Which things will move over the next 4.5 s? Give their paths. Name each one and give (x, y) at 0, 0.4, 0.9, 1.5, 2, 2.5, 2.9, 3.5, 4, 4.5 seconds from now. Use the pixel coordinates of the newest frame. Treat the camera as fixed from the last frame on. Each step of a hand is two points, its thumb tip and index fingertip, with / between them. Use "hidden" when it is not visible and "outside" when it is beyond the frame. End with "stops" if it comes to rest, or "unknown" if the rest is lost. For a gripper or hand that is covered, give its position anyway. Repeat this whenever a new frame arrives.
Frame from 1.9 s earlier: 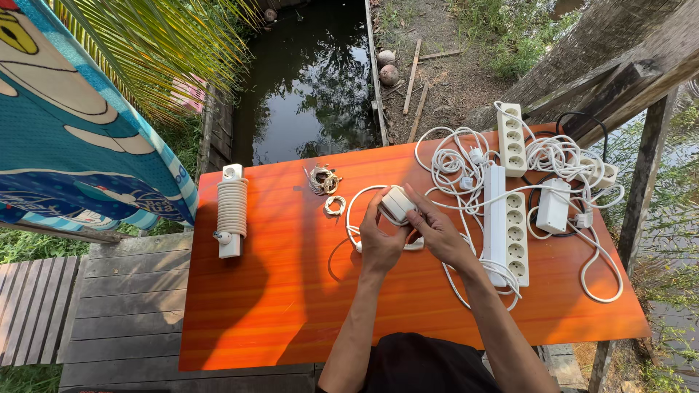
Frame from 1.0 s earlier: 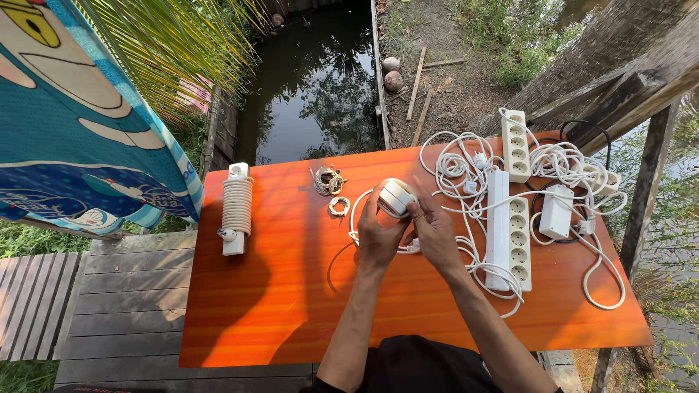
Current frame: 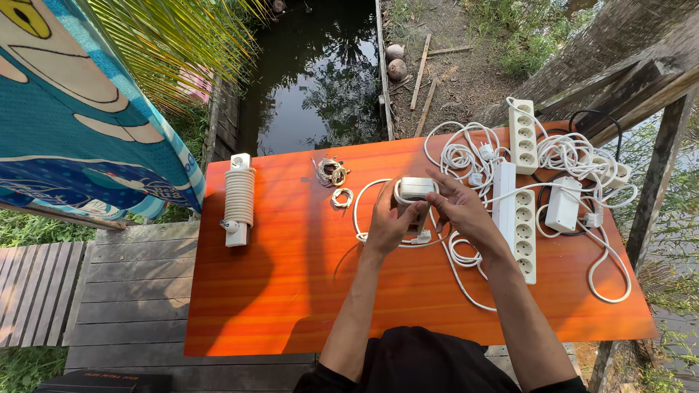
left hand: (422, 204)/(410, 177) (423, 222)/(406, 175) (415, 215)/(402, 180) (405, 196)/(397, 191) (412, 198)/(405, 194) (389, 195)/(398, 200) (406, 199)/(404, 195) (402, 197)/(401, 193) (416, 216)/(408, 185) (421, 224)/(415, 192)
right hand: (430, 195)/(426, 171) (440, 188)/(429, 175) (437, 198)/(432, 177) (410, 209)/(408, 191) (413, 212)/(408, 195) (418, 213)/(416, 194) (422, 209)/(419, 193) (419, 207)/(416, 191) (418, 218)/(413, 195) (422, 219)/(413, 196)

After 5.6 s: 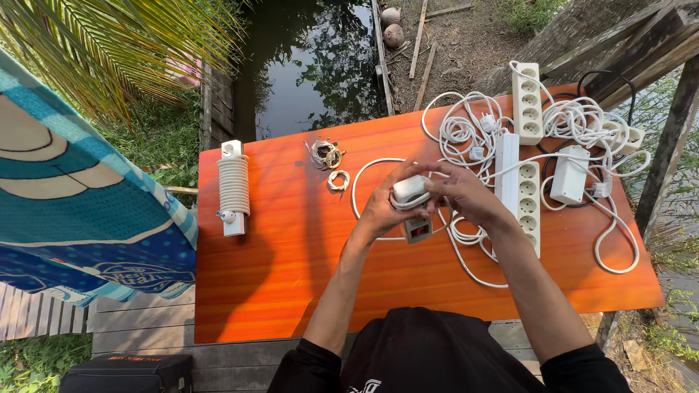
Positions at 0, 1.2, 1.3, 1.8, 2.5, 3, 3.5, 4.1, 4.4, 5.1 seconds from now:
white power strip with red switch and cord: (413, 205) (411, 198) (412, 198) (428, 205) (408, 188) (400, 189) (421, 169) (406, 163) (395, 158) (403, 170)
left hand: (427, 215)/(412, 157) (425, 207)/(404, 165) (426, 206)/(404, 165) (412, 204)/(413, 162) (387, 177)/(396, 158) (414, 209)/(400, 166) (391, 189)/(399, 155) (384, 166)/(397, 145) (366, 163)/(382, 140) (370, 178)/(380, 160)
right hand: (427, 183)/(417, 172) (411, 194)/(412, 177) (405, 193)/(406, 169) (420, 182)/(422, 171) (414, 181)/(417, 164) (416, 195)/(411, 153) (413, 209)/(403, 156) (406, 190)/(408, 144) (406, 188)/(397, 172) (402, 208)/(401, 178)

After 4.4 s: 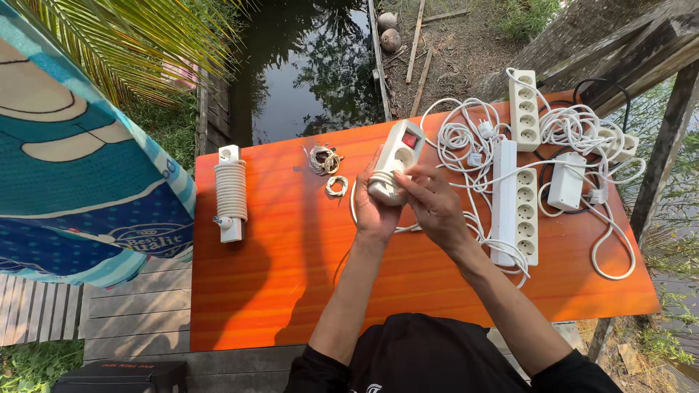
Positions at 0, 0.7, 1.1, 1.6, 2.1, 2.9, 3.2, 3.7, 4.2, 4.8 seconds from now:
white power strip with red switch and cord: (395, 163) (403, 175) (403, 172) (402, 163) (410, 173) (416, 172) (413, 160) (416, 155) (410, 154) (399, 170)
left hand: (366, 168)/(382, 145) (370, 183)/(380, 164) (414, 204)/(403, 165) (396, 195)/(393, 180) (411, 196)/(407, 165) (383, 176)/(384, 162) (365, 175)/(376, 162) (384, 184)/(396, 178) (419, 190)/(385, 153) (420, 208)/(392, 164)
right hand: (406, 193)/(397, 177) (402, 213)/(401, 183) (405, 216)/(398, 184) (404, 217)/(406, 185) (411, 208)/(419, 164) (406, 202)/(404, 175) (403, 201)/(403, 177) (412, 203)/(422, 173) (416, 194)/(419, 171) (428, 190)/(418, 175)

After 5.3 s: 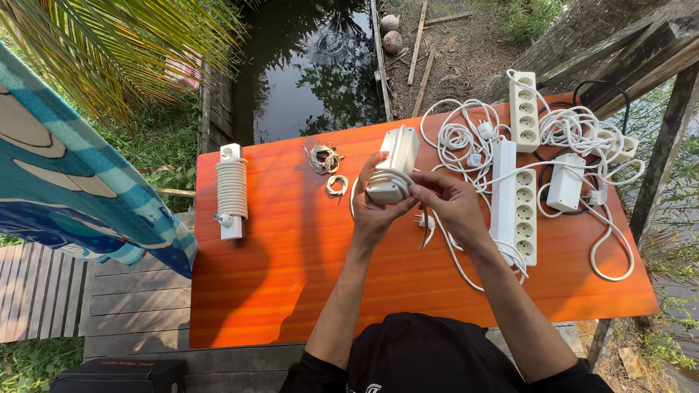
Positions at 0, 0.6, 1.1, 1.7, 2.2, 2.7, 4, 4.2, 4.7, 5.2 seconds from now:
white power strip with red switch and cord: (393, 166) (397, 163) (422, 176) (425, 197) (424, 199) (418, 196) (425, 196) stops
left hand: (414, 202)/(383, 155) (398, 180)/(381, 160) (412, 181)/(408, 167) (429, 218)/(432, 179) (431, 209)/(420, 186) (436, 203)/(420, 187) (424, 170)/(415, 172) (431, 171)/(413, 176) (438, 191)/(433, 183) (432, 181)/(426, 183)
right hand: (418, 189)/(411, 177) (407, 198)/(408, 167) (421, 184)/(423, 163) (423, 189)/(416, 184) (428, 189)/(422, 184) (425, 188)/(420, 186) (429, 192)/(425, 183) (429, 202)/(429, 184) (433, 201)/(438, 194) (432, 203)/(430, 188)

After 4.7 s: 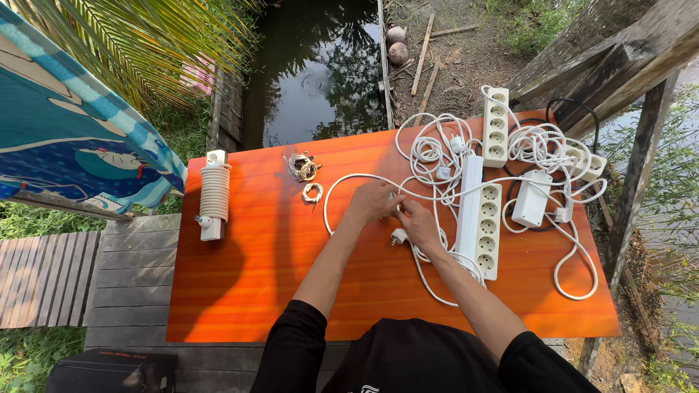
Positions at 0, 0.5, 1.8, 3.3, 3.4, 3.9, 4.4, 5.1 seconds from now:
left hand: (399, 200)/(396, 192) (392, 190)/(388, 192) (397, 194)/(387, 179) (387, 192)/(387, 189) (386, 193)/(385, 189) (372, 192)/(363, 197) (380, 202)/(372, 204) (382, 193)/(371, 209)
right hand: (391, 210)/(398, 204) (392, 212)/(391, 197) (394, 200)/(391, 207) (395, 202)/(391, 194) (394, 204)/(390, 196) (371, 228)/(371, 205) (366, 228)/(369, 217) (368, 226)/(372, 217)

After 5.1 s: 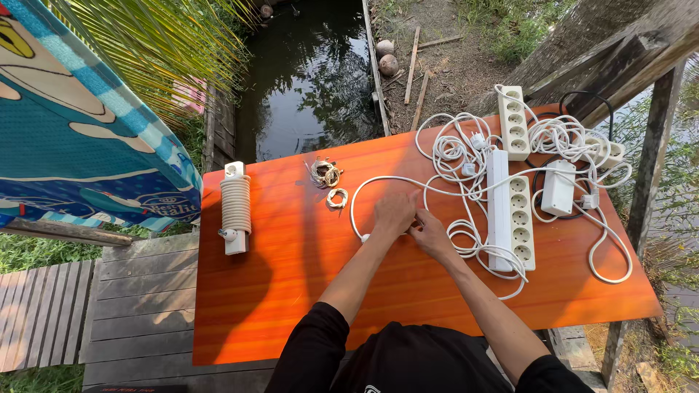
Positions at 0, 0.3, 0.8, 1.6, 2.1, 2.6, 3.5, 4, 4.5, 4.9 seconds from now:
left hand: (416, 191)/(404, 209) (418, 204)/(405, 211) (406, 194)/(399, 205) (416, 201)/(410, 202) (413, 192)/(405, 197) (424, 238)/(414, 196) (418, 218)/(404, 187) (409, 232)/(389, 197) (402, 227)/(396, 206) (407, 226)/(399, 206)
right hand: (405, 226)/(408, 217) (407, 222)/(408, 212) (406, 219)/(403, 203) (411, 218)/(410, 211) (403, 235)/(418, 204) (417, 231)/(418, 203) (418, 211)/(417, 201) (408, 222)/(407, 203) (423, 209)/(418, 198) (433, 204)/(421, 207)

